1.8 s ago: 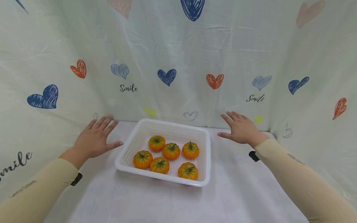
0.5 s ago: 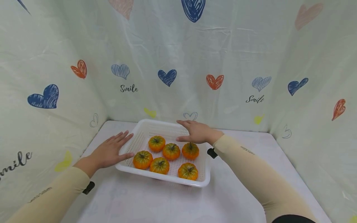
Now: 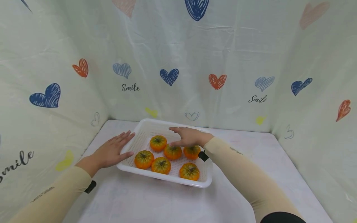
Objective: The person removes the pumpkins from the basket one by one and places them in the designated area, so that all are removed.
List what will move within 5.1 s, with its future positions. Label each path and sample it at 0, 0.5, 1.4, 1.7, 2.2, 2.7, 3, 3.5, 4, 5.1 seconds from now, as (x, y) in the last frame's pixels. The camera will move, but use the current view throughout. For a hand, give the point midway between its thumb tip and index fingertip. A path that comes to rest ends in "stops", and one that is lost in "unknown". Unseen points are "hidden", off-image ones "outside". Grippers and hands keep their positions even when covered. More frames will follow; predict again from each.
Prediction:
small orange pumpkin: (173, 152) (173, 152) (172, 151) (172, 152) (172, 145) (178, 135) (185, 129) (214, 123) (226, 133) hidden
right hand: (167, 138) (168, 145) (170, 152) (169, 153) (170, 146) (174, 137) (180, 130) (210, 122) (223, 132) unknown

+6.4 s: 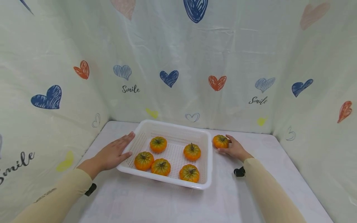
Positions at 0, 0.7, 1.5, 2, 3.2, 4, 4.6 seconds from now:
right hand: (222, 143) (237, 135) (213, 108) (176, 115) (157, 141) (155, 145) (152, 146)

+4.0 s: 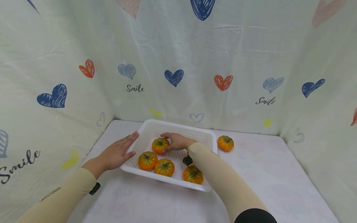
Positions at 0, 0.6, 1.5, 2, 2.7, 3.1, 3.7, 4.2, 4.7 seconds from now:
small orange pumpkin: (161, 146) (159, 146) (161, 143) (169, 135) (183, 130) (194, 133) (215, 129) (235, 133) (245, 137)
right hand: (159, 145) (156, 146) (158, 143) (165, 135) (180, 130) (191, 133) (214, 129) (234, 133) (244, 136)

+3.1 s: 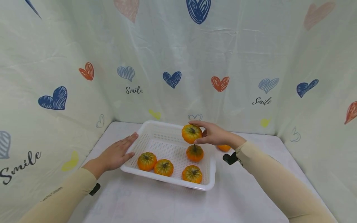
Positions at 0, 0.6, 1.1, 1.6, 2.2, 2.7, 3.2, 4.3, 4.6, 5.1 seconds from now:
small orange pumpkin: (192, 133) (213, 129) (232, 132) (242, 137) (244, 142) (243, 144) stops
right hand: (190, 133) (212, 129) (231, 133) (242, 136) (243, 141) (243, 143) stops

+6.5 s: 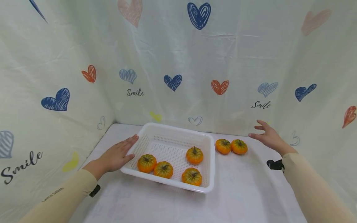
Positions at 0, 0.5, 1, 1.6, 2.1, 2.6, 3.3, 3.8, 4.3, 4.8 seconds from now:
small orange pumpkin: (194, 156) (194, 156) (194, 156) (194, 156) (193, 156) (179, 157) (178, 158) (177, 156) stops
right hand: (252, 128) (217, 115) (188, 118) (184, 136) (182, 143) (170, 145) (172, 152) stops

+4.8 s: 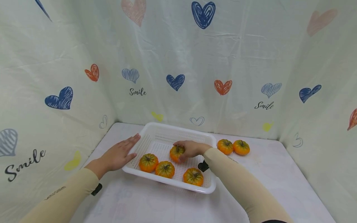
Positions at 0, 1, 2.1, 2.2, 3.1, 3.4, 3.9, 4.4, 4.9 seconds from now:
small orange pumpkin: (178, 154) (179, 141) (193, 128) (196, 127) (226, 130) (234, 132) (247, 137) (253, 139) (256, 142)
right hand: (173, 154) (174, 141) (189, 127) (192, 126) (223, 128) (232, 131) (245, 135) (252, 137) (255, 140)

